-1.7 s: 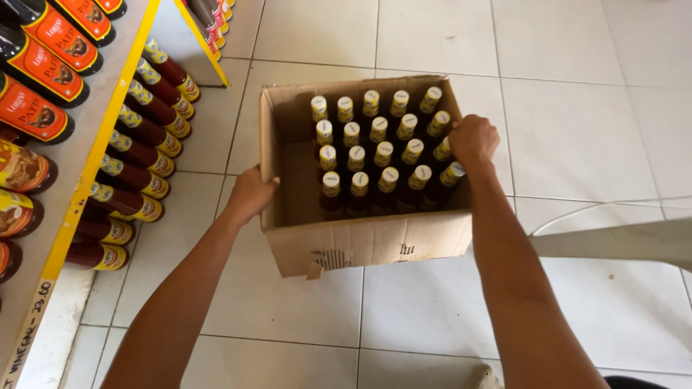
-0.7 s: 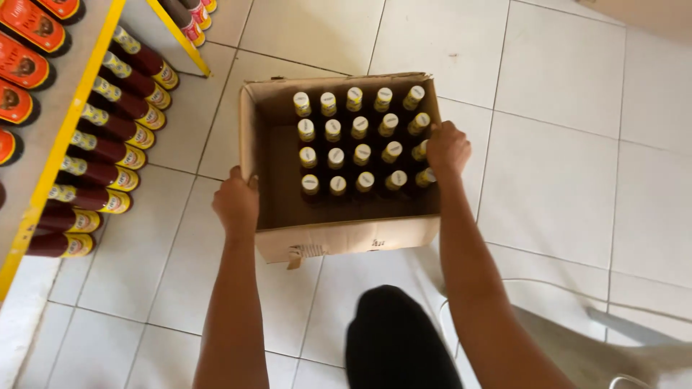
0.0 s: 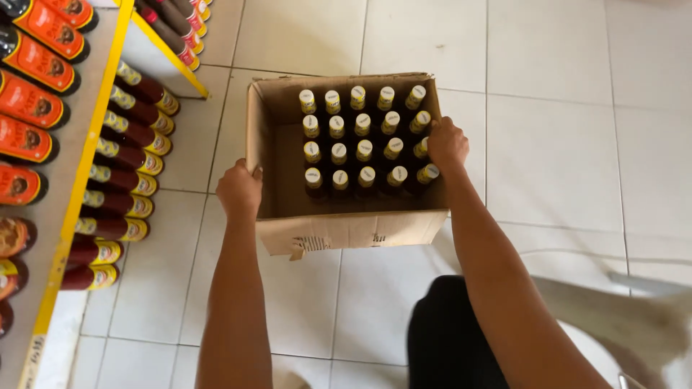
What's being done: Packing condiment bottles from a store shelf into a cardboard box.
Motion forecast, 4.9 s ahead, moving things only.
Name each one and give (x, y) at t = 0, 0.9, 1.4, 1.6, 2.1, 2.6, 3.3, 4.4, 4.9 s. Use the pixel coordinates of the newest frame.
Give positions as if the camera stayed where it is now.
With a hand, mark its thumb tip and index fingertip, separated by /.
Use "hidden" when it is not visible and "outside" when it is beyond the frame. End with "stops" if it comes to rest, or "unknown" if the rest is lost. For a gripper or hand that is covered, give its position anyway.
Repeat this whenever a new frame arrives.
open cardboard box: (346, 164) (333, 179) (348, 158) (352, 150) (346, 161) (324, 180) stops
red sauce bottle with yellow label: (86, 278) (86, 278) (86, 278) (86, 278) (86, 278) (86, 278) (86, 278) (72, 286) (126, 255)
left hand: (260, 168)/(246, 173) (257, 160)/(244, 168) (258, 162)/(254, 173) (258, 165)/(253, 173) (242, 160)/(246, 178) (177, 258)/(168, 266) (134, 320)/(111, 333) (72, 273)/(62, 272) (120, 238)/(104, 227)
right hand: (434, 122)/(441, 128) (348, 134)/(357, 136) (321, 139)/(305, 116) (322, 148)/(307, 125) (252, 64)/(257, 65) (150, 222)/(154, 218) (329, 134)/(329, 122) (211, 227)/(219, 221) (202, 210)/(204, 206)

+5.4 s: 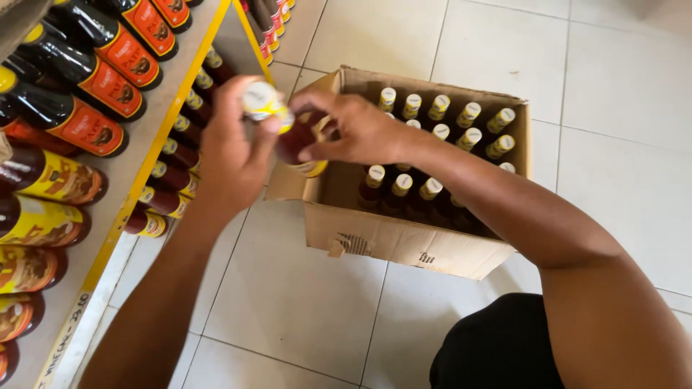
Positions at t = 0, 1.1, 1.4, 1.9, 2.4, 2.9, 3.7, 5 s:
red sauce bottle with yellow label: (294, 136) (357, 113) (358, 104) (356, 97) (306, 130) stops
red sauce bottle with yellow label: (143, 224) (143, 224) (143, 224) (143, 224) (143, 224) (143, 224) (156, 221) (281, 139)
left hand: (275, 116)/(256, 85) (335, 124)/(347, 139) (340, 119)/(356, 124) (352, 116)/(365, 127) (241, 119)/(254, 132) (153, 196)/(147, 195) (151, 205)/(145, 209) (309, 109)/(299, 92)
right hand: (304, 160)/(287, 111) (349, 111)/(357, 94) (356, 112)/(359, 95) (369, 106)/(365, 81) (353, 85)/(349, 71) (336, 99)/(332, 86) (330, 102)/(326, 90) (307, 92)/(317, 67)

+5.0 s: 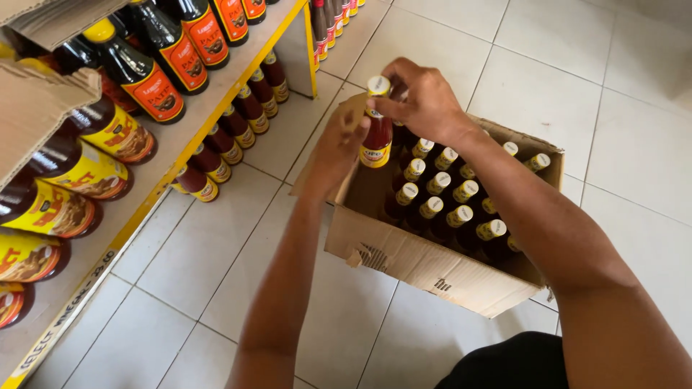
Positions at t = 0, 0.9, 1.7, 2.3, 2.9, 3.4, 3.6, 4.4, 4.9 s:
red sauce bottle with yellow label: (376, 132) (390, 147) (379, 160) stops
red sauce bottle with yellow label: (195, 182) (195, 182) (195, 182) (195, 182) (206, 186) (209, 178) (243, 173) (298, 148) (347, 117)
left hand: (365, 121)/(354, 105) (376, 132)/(382, 141) (386, 134)/(391, 146) (274, 129)/(285, 133) (197, 163)/(186, 163) (221, 162)/(197, 158) (243, 152)/(222, 137) (301, 131)/(289, 95) (290, 121)/(324, 135)
right hand: (372, 104)/(385, 84) (392, 140)/(402, 128) (397, 126)/(408, 123) (360, 108)/(366, 115) (354, 118)/(365, 122) (335, 128)/(347, 129) (324, 129)/(328, 126) (294, 122)/(303, 105) (356, 62)/(368, 56)

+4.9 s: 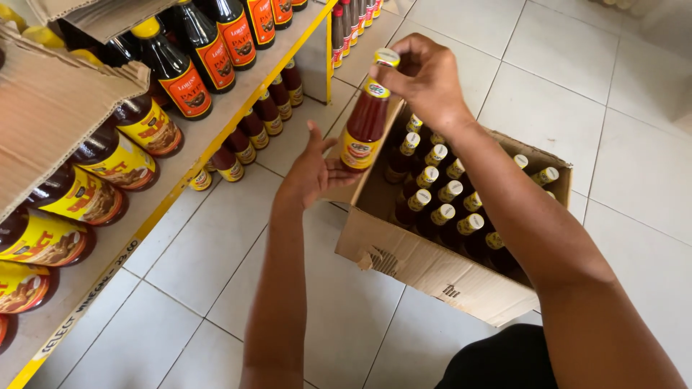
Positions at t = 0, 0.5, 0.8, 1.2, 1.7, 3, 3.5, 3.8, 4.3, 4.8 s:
red sauce bottle with yellow label: (367, 119) (402, 146) (394, 168) (395, 175) (395, 180) (381, 170) stops
red sauce bottle with yellow label: (199, 178) (199, 178) (199, 178) (199, 178) (199, 178) hidden (225, 151) (207, 169) (305, 128) (386, 160)
left hand: (307, 124)/(336, 139) (368, 142)/(376, 159) (372, 148)/(377, 166) (375, 152)/(394, 165) (381, 149)/(392, 160) (176, 214)/(192, 208) (177, 220)/(196, 215) (198, 215)/(218, 214) (260, 157)/(291, 165) (343, 153)/(359, 179)
right hand: (375, 68)/(386, 63) (412, 111)/(423, 98) (393, 154)/(406, 140) (393, 168)/(405, 154) (392, 176)/(401, 162) (190, 166)/(187, 143) (211, 168)/(200, 158) (211, 172)/(202, 148) (298, 107)/(307, 80) (391, 129)/(404, 115)

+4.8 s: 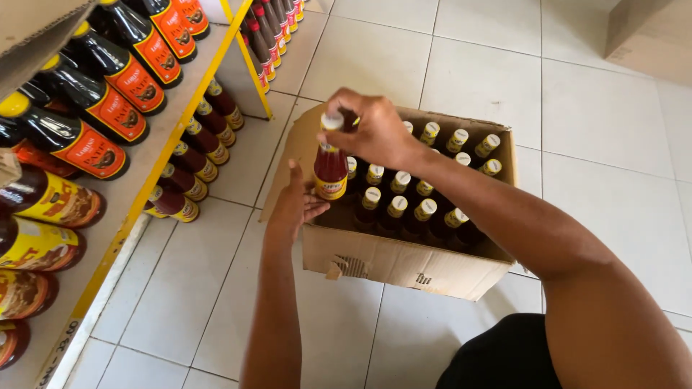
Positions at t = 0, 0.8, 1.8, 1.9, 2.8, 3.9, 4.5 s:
red sauce bottle with yellow label: (331, 164) (342, 198) (328, 187) stops
red sauce bottle with yellow label: (173, 203) (173, 203) (173, 203) (173, 203) (181, 162) (345, 196) (340, 218)
left hand: (290, 163)/(317, 184) (317, 161)/(319, 169) (208, 172)/(225, 163) (180, 195)/(190, 189) (171, 229)/(188, 225) (322, 171)/(333, 198) (323, 163)/(347, 191)
right hand: (323, 136)/(332, 120) (335, 191)/(341, 176) (241, 173)/(238, 161) (214, 191)/(196, 170) (176, 189)/(168, 178) (338, 178)/(337, 152) (332, 217)/(333, 200)

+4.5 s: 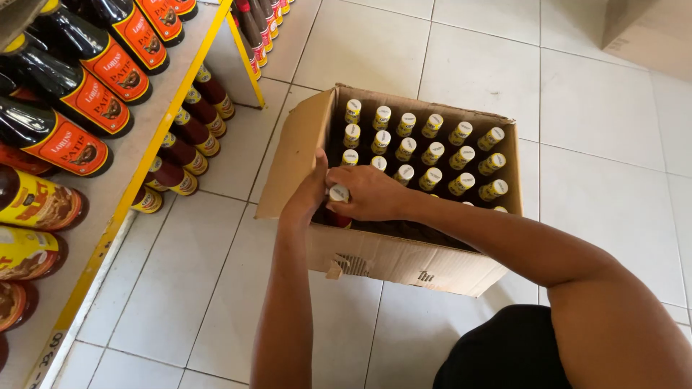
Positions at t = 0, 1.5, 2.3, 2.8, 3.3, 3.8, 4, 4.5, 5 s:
red sauce bottle with yellow label: (338, 210) (353, 216) (343, 210) (337, 207) stops
red sauce bottle with yellow label: (173, 176) (173, 176) (173, 176) (200, 136) (195, 140) (206, 171) (261, 146) (376, 177) (375, 204)
left hand: (319, 152)/(343, 182) (321, 150)/(328, 158) (179, 174)/(196, 164) (175, 209)/(192, 200) (184, 208)/(199, 203) (202, 181)/(220, 184) (237, 157)/(263, 172) (335, 166)/(344, 196) (346, 175)/(342, 198)
right hand: (330, 208)/(331, 190) (348, 220)/(345, 207) (198, 175)/(182, 177) (171, 143)/(170, 120) (191, 160)/(190, 152) (207, 163)/(194, 142) (250, 119)/(255, 90) (370, 150)/(379, 137) (372, 195)/(383, 183)

